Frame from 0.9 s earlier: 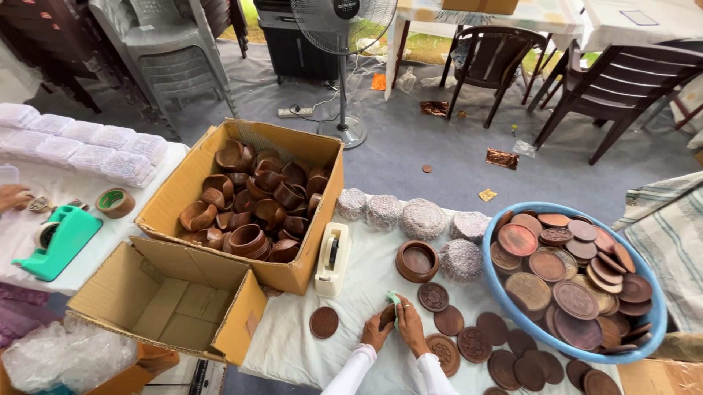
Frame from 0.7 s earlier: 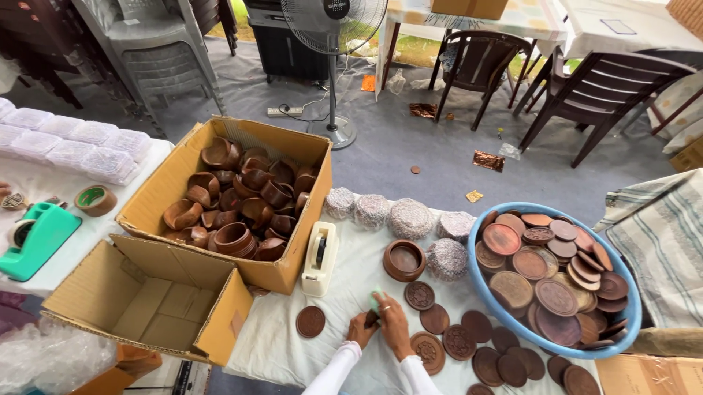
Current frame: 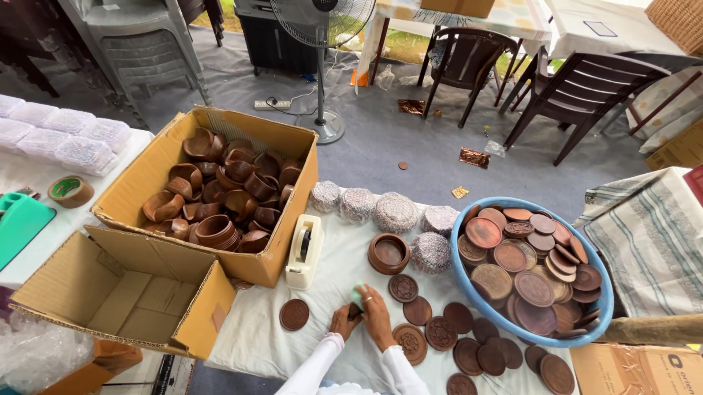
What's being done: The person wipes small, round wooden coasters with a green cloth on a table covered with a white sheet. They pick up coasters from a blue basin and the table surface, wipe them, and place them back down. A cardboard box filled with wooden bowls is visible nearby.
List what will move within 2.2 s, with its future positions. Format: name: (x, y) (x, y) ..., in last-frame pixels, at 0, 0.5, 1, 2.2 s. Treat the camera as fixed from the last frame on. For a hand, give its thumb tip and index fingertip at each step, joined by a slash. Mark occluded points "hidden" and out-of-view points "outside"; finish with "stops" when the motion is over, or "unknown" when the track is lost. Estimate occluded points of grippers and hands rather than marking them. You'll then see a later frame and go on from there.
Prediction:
right hand: (363, 300)/(358, 285) (369, 294)/(364, 287) (354, 305)/(344, 294) (350, 299)/(347, 290)

